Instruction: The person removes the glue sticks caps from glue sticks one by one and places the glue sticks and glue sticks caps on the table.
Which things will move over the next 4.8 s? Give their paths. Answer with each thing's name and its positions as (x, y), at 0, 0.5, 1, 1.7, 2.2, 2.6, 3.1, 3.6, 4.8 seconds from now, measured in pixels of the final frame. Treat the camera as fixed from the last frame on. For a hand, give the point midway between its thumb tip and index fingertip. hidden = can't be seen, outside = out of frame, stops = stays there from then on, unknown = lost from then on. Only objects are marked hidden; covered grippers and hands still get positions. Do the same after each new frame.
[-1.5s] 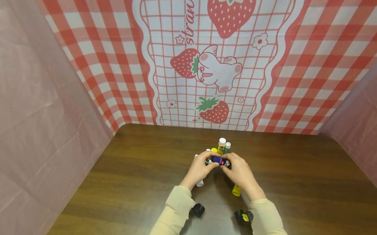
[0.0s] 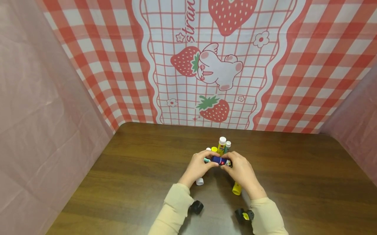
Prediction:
dark navy glue stick: (226, 162) (225, 160) (225, 161) (224, 160) (228, 157) (232, 155) (235, 152) (236, 151) (235, 148)
dark blue cap: (216, 159) (212, 155) (212, 155) (208, 153) (207, 154) (204, 153) (201, 151) stops
left hand: (222, 158) (217, 152) (216, 152) (213, 149) (211, 152) (208, 150) stops
right hand: (225, 162) (227, 161) (227, 161) (226, 160) (229, 157) (234, 156) (237, 153) (238, 151) (239, 145)

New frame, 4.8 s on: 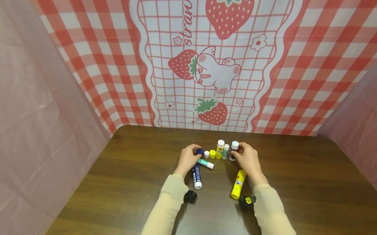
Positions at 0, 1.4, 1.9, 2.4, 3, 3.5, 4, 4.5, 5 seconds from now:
small green and white glue stick: (203, 163) (203, 163) (203, 163) (203, 163) (204, 163) (205, 165) (207, 163) (211, 163) (213, 163)
small white cap: (210, 166) (210, 166) (210, 166) (210, 166) (210, 165) (211, 166) (215, 165) (220, 165) (222, 164)
blue glue stick with white base: (196, 176) (196, 176) (196, 176) (196, 176) (196, 176) (191, 185) (188, 187) stops
left hand: (205, 150) (205, 147) (202, 145) (212, 159) (207, 162) (207, 164) (211, 162) (215, 163) (217, 164)
right hand: (237, 148) (236, 148) (237, 148) (237, 154) (240, 154) (239, 158) (232, 162) (222, 162) (221, 163)

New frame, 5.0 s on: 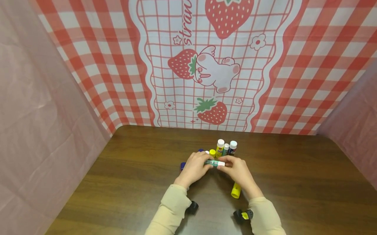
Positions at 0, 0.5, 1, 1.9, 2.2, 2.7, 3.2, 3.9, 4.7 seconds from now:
small green and white glue stick: (213, 163) (211, 160) (211, 161) (208, 158) (205, 156) (201, 152) (199, 149) (197, 149) (195, 149)
small white cap: (221, 164) (225, 162) (225, 162) (227, 162) (228, 161) (230, 161) (234, 159) (238, 156) (237, 155)
left hand: (217, 163) (213, 160) (213, 160) (211, 158) (208, 155) (204, 152) (201, 150) (199, 149) (198, 148)
right hand: (221, 163) (224, 162) (224, 162) (226, 161) (228, 161) (229, 160) (234, 157) (239, 154) (239, 154)

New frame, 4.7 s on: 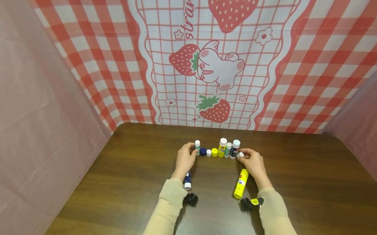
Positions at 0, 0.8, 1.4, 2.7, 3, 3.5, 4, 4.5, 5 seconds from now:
large yellow glue stick: (241, 185) (241, 185) (241, 185) (241, 185) (242, 183) (241, 183) (240, 182) (240, 181) (236, 174)
left hand: (200, 147) (201, 147) (200, 146) (240, 180) (243, 188) (242, 190) (241, 188) (240, 185) (236, 177)
right hand: (242, 153) (242, 153) (241, 154) (247, 167) (246, 168) (246, 168) (248, 168) (249, 167) (247, 163)

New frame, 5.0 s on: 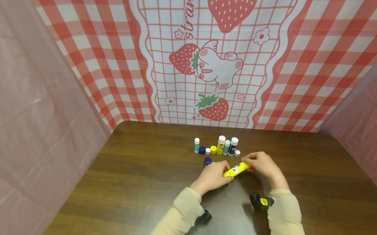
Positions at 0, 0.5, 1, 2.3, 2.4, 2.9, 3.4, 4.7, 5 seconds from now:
large yellow glue stick: (234, 170) (225, 161) (219, 157) (216, 158) stops
yellow cap: (245, 165) (238, 158) (233, 160) (228, 158) stops
left hand: (235, 173) (224, 162) (218, 156) (223, 158) stops
right hand: (245, 161) (240, 155) (235, 157) (229, 158) stops

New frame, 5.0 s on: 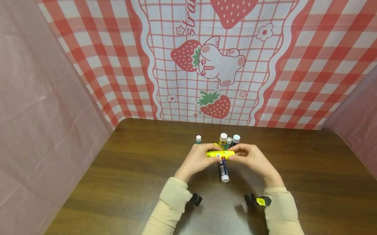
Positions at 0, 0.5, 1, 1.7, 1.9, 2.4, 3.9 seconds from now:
large yellow glue stick: (217, 155) (217, 155) (217, 155) (217, 155) (216, 155) (217, 155) (182, 142)
yellow cap: (231, 154) (231, 154) (231, 154) (232, 155) (230, 154) (231, 154) (288, 151)
left hand: (225, 154) (225, 155) (225, 155) (225, 156) (224, 154) (226, 155) (191, 143)
right hand: (231, 155) (231, 156) (232, 156) (232, 157) (230, 156) (229, 155) (284, 152)

